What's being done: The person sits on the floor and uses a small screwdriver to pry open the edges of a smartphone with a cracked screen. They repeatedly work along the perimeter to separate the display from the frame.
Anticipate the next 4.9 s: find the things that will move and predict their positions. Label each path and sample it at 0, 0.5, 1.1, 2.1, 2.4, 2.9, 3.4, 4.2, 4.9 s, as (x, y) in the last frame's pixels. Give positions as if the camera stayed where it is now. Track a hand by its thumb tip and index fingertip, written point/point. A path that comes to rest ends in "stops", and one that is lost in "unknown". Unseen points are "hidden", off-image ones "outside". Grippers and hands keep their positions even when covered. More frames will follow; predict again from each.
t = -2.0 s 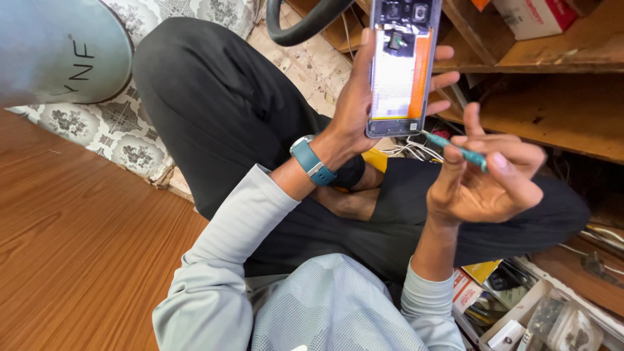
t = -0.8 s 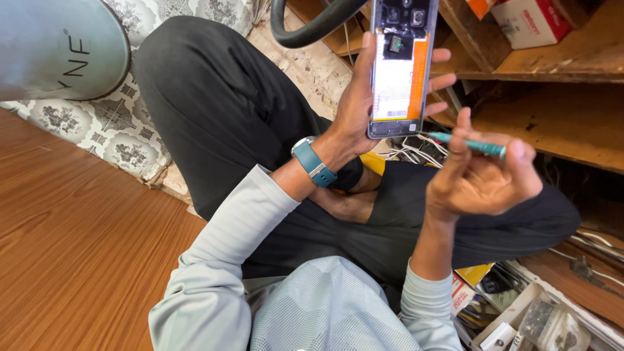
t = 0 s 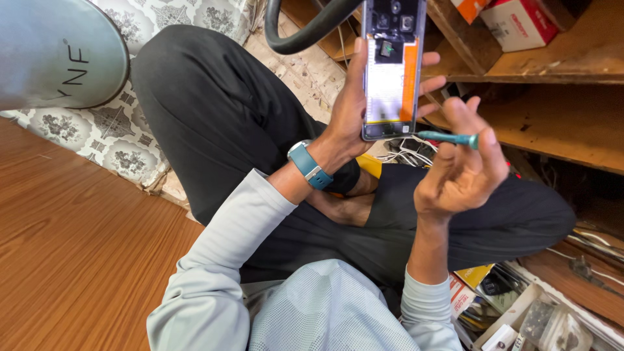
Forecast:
opened smartphone with exposed battery: (392, 66) (398, 70) (394, 70) (401, 69) (416, 81) (403, 71) (401, 73) stops
small teal screwdriver: (446, 137) (458, 139) (459, 138) (425, 152) (453, 86) (526, 135) (471, 141) (443, 145) (440, 142)
left hand: (354, 46)/(420, 38) (358, 49)/(426, 44) (355, 48)/(422, 44) (363, 47)/(429, 48) (389, 63)/(431, 71) (367, 49)/(434, 53) (361, 49)/(429, 55) (359, 53)/(421, 50) (363, 53)/(423, 52)
right hand: (449, 144)/(493, 136) (465, 141)/(513, 129) (456, 143)/(514, 135) (423, 136)/(428, 131) (433, 68)/(442, 67) (496, 119)/(570, 115) (455, 130)/(530, 144) (427, 135)/(479, 146) (434, 135)/(488, 143)

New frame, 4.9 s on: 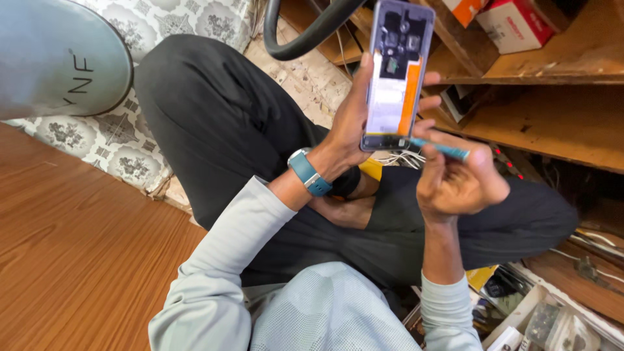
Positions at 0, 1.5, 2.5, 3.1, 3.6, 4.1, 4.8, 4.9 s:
opened smartphone with exposed battery: (396, 78) (387, 73) (387, 74) (388, 76) (389, 74) (396, 74) (406, 88) (405, 85)
small teal screwdriver: (438, 148) (446, 133) (442, 134) (443, 140) (477, 129) (422, 150) (452, 103) (482, 104)
left hand: (360, 60)/(420, 57) (349, 53)/(414, 52) (350, 55)/(416, 51) (349, 56)/(417, 52) (348, 57)/(416, 49) (358, 56)/(420, 53) (379, 68)/(425, 80) (371, 71)/(428, 73)
right hand: (432, 140)/(485, 149) (456, 137)/(497, 131) (454, 139)/(495, 129) (444, 139)/(500, 132) (455, 128)/(544, 130) (411, 144)/(417, 132) (434, 85)/(436, 75) (454, 100)/(468, 84)

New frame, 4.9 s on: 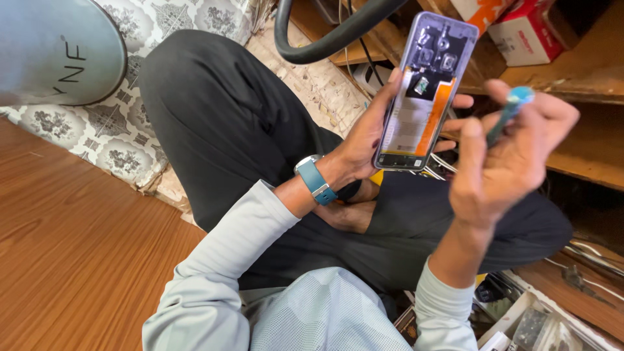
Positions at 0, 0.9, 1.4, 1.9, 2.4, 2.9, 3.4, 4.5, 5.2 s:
opened smartphone with exposed battery: (422, 95) (408, 87) (407, 87) (411, 88) (407, 85) (400, 85) (403, 85) (406, 93) (407, 98)
small teal screwdriver: (504, 119) (465, 164) (454, 171) (440, 171) (438, 169) (445, 158) (440, 160) (456, 168) (447, 175)
left hand: (389, 78)/(445, 84) (369, 66)/(435, 69) (367, 67)/(433, 70) (375, 70)/(435, 70) (371, 65)/(429, 65) (365, 65)/(424, 61) (366, 63)/(428, 67) (370, 64)/(435, 65) (372, 68)/(439, 69)
right hand: (475, 114)/(491, 98) (448, 153)/(522, 164) (436, 162)/(510, 176) (416, 162)/(447, 139) (420, 159)/(472, 179) (445, 163)/(497, 166) (453, 165)/(489, 156) (455, 184)/(500, 173) (458, 181)/(486, 174)

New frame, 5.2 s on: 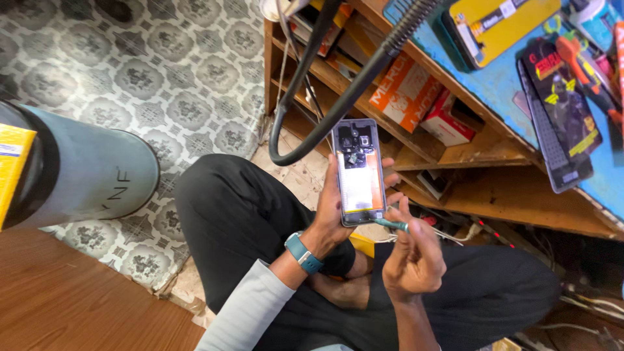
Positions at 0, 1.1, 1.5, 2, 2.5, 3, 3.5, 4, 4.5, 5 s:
small teal screwdriver: (391, 224) (386, 218) (359, 222) (383, 188) (388, 160) (407, 149) (412, 204) (409, 211) (399, 214) (388, 225)
left hand: (328, 157)/(377, 149) (322, 154)/(371, 146) (324, 156)/(369, 147) (335, 155)/(387, 162) (342, 156)/(380, 159) (342, 152)/(381, 157) (328, 152)/(377, 144) (327, 154)/(375, 144) (327, 156)/(375, 147) (329, 158)/(376, 152)
right hand: (401, 228)/(415, 219) (379, 221)/(381, 209) (367, 219)/(370, 214) (383, 196)/(387, 186) (368, 162)/(377, 160) (393, 158)/(397, 145) (402, 203)/(454, 200) (397, 211)/(449, 208) (388, 212)/(434, 211) (373, 219)/(406, 228)

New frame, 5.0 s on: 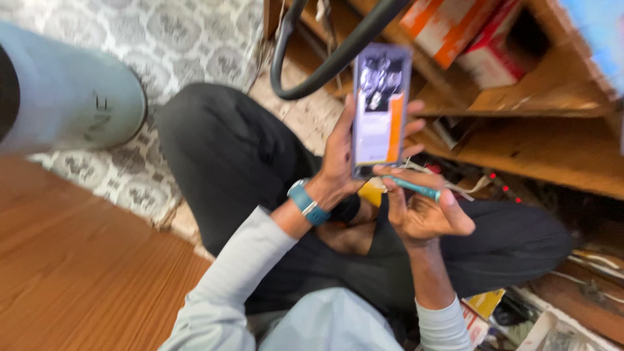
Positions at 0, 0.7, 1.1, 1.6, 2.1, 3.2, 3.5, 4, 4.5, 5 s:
opened smartphone with exposed battery: (380, 111) (382, 125) (386, 125) (379, 115) (372, 108) (371, 108) (375, 111) (381, 106) (371, 106) (372, 106)
small teal screwdriver: (413, 187) (401, 199) (404, 192) (406, 187) (398, 173) (399, 170) (404, 175) (417, 179) (399, 170) (410, 174)
left hand: (345, 99)/(404, 94) (350, 103)/(408, 94) (353, 103)/(410, 96) (344, 98)/(403, 90) (336, 90)/(395, 87) (334, 92)/(395, 84) (339, 96)/(397, 90) (338, 80)/(400, 82) (335, 89)/(396, 87) (335, 89)/(394, 84)
right hand: (394, 177)/(438, 193) (388, 189)/(417, 193) (400, 199)/(432, 196) (402, 192)/(431, 193) (395, 180)/(436, 175) (403, 175)/(438, 165) (408, 171)/(442, 164) (411, 173)/(443, 165) (393, 173)/(433, 170) (387, 172)/(445, 176)

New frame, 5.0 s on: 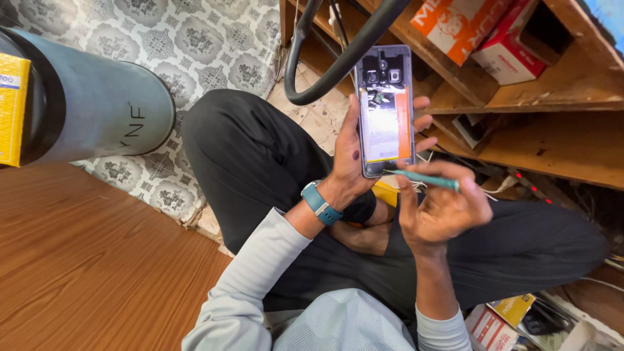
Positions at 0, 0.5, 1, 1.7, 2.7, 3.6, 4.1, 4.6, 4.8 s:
opened smartphone with exposed battery: (386, 112) (385, 111) (389, 115) (408, 122) (409, 124) (393, 118) (412, 130) (406, 132) (413, 133)
small teal screwdriver: (425, 178) (429, 169) (384, 194) (445, 129) (425, 125) (428, 173) (406, 196) (407, 195) (423, 200)
left hand: (349, 97)/(408, 90) (349, 97)/(406, 90) (355, 102)/(412, 93) (375, 105)/(422, 114) (377, 110)/(420, 113) (355, 101)/(419, 92) (377, 110)/(437, 106) (373, 112)/(430, 114) (382, 116)/(437, 121)
right hand: (402, 177)/(460, 180) (414, 176)/(424, 166) (390, 179)/(393, 174) (433, 115)/(433, 104) (415, 117)/(419, 107) (406, 170)/(472, 165) (393, 190)/(437, 203) (394, 185)/(436, 197) (399, 190)/(414, 183)

